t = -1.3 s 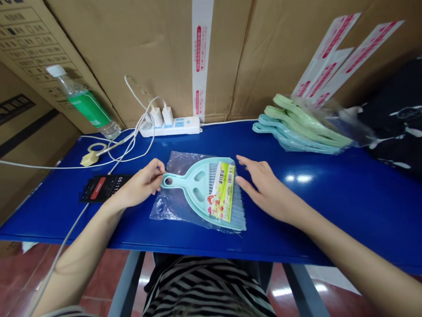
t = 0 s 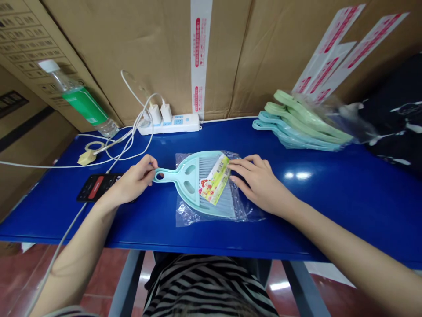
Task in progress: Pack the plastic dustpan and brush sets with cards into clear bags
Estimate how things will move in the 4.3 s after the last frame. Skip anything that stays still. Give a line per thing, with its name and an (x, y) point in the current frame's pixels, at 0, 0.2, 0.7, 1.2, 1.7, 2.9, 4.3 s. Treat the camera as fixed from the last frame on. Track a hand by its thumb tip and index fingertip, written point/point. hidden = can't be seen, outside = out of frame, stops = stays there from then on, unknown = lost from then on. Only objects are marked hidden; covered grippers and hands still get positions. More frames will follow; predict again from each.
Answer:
light blue dustpan and brush set: (198, 181) (198, 182) (198, 182) (198, 182) (197, 181) (200, 170) (207, 165)
yellow printed card: (215, 180) (215, 180) (223, 189) (215, 189) (209, 190) (210, 183) (206, 178)
clear plastic bag: (219, 190) (219, 190) (219, 189) (219, 189) (219, 189) (209, 188) (207, 173)
left hand: (156, 171)/(155, 171) (157, 172)/(155, 171) (158, 171)/(156, 171) (158, 171)/(156, 171) (158, 170)/(159, 171) (192, 207)/(193, 210) (182, 196)/(180, 194)
right hand: (230, 175)/(222, 170) (227, 175)/(216, 165) (228, 178)/(213, 177) (221, 184)/(206, 177) (222, 178)/(208, 173) (246, 173)/(233, 164) (239, 185)/(246, 196)

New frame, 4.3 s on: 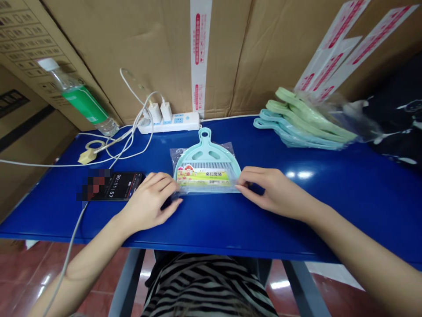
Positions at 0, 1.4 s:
left hand: (181, 195)/(179, 193) (188, 181)/(199, 175)
right hand: (239, 185)/(246, 195) (219, 174)/(202, 176)

